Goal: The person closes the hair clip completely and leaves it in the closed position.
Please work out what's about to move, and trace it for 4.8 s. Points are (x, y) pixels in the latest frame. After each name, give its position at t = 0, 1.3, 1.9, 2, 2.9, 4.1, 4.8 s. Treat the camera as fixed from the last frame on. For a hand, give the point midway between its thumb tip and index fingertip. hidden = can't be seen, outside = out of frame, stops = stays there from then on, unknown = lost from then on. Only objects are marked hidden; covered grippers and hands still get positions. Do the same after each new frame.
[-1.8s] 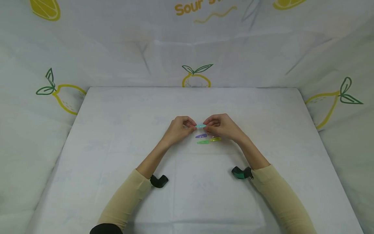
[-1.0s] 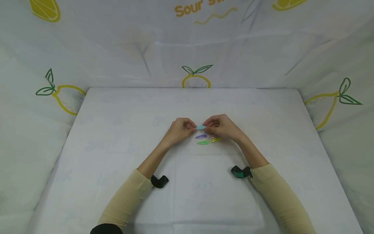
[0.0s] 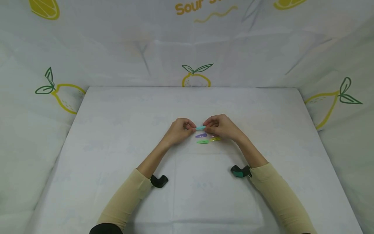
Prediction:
left hand: (199, 129) (199, 129) (196, 128) (195, 127) (186, 124) (178, 130) (179, 133)
right hand: (209, 129) (208, 127) (203, 126) (202, 126) (191, 127) (184, 129) (185, 131)

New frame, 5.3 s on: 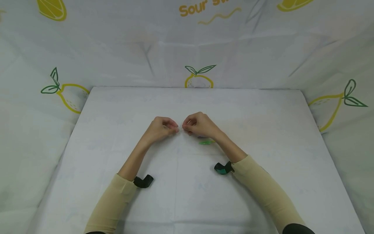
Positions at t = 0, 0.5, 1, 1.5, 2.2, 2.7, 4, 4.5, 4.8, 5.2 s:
white snap hair clip: (180, 129) (181, 129) (183, 128) (186, 127) (187, 126) (188, 125) (194, 124) (199, 122) (202, 123) (205, 123)
left hand: (182, 130) (183, 130) (185, 130) (188, 129) (189, 128) (190, 127) (195, 127) (198, 126) (201, 126) (204, 125)
right hand: (188, 128) (189, 128) (190, 129) (192, 128) (193, 128) (194, 127) (202, 124) (208, 123) (212, 123) (215, 124)

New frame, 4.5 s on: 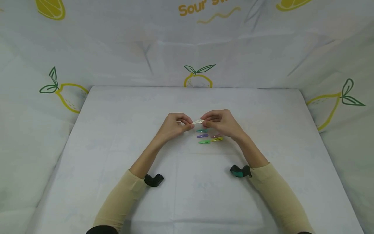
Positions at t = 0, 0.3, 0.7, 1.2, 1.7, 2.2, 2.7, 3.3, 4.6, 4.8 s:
white snap hair clip: (198, 122) (201, 122) (205, 122) (207, 123) (211, 124) (214, 126) (215, 126) (215, 127) (215, 132) (215, 132)
left hand: (197, 125) (200, 125) (203, 125) (206, 126) (210, 127) (212, 129) stops
right hand: (207, 122) (211, 123) (214, 123) (216, 123) (220, 124) (223, 126) (224, 127) stops

